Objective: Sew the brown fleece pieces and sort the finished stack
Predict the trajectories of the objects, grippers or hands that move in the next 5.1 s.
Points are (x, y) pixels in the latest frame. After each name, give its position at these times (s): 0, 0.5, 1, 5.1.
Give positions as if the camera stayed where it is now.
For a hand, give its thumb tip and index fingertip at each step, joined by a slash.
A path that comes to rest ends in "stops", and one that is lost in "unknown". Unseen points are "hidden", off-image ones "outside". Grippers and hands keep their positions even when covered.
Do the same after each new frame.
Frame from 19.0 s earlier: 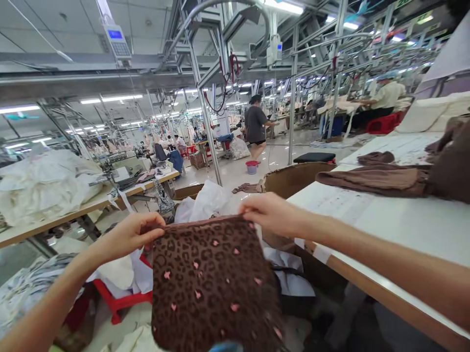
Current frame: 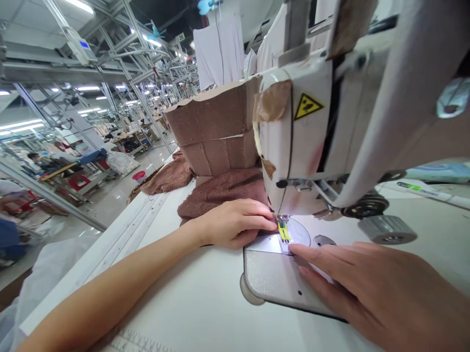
leopard-print brown fleece piece: (224, 193) (224, 195) (201, 272) (357, 251)
smooth brown lining panel: (192, 233) (192, 233) (192, 233) (235, 290)
left hand: (261, 228)/(275, 234) (253, 231)/(269, 223) (208, 321)/(213, 320) (279, 268)/(285, 250)
right hand: (303, 264)/(294, 260) (310, 263)/(301, 264) (308, 262)/(305, 268) (306, 283)/(282, 238)

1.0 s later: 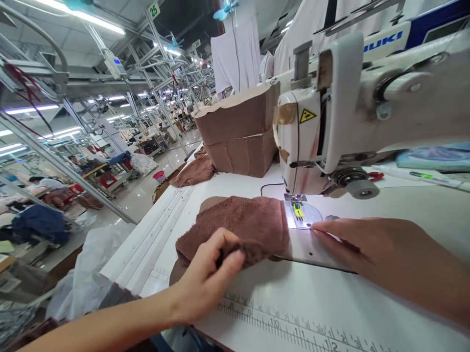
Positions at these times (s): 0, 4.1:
leopard-print brown fleece piece: (235, 230) (359, 220)
smooth brown lining panel: (208, 204) (259, 246)
left hand: (244, 256)/(245, 260) (295, 233)/(300, 223)
right hand: (319, 230)/(318, 240) (318, 249)/(298, 214)

